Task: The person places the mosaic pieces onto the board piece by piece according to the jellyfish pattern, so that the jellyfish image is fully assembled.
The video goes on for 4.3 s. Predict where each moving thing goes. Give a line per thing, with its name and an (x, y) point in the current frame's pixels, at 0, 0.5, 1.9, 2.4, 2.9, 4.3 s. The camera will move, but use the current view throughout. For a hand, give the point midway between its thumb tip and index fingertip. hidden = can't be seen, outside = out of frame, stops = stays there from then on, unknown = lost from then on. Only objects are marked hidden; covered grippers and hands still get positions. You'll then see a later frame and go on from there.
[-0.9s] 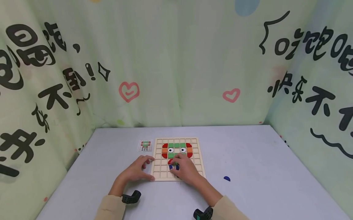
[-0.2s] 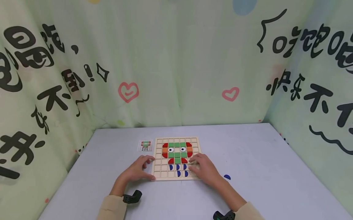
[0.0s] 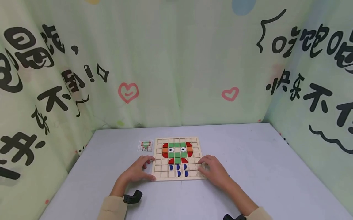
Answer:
blue semicircle mosaic piece: (228, 176) (228, 176) (216, 173) (209, 172) (191, 170) (172, 173)
right hand: (202, 165) (223, 172) (219, 172) (211, 171) (194, 169) (175, 172)

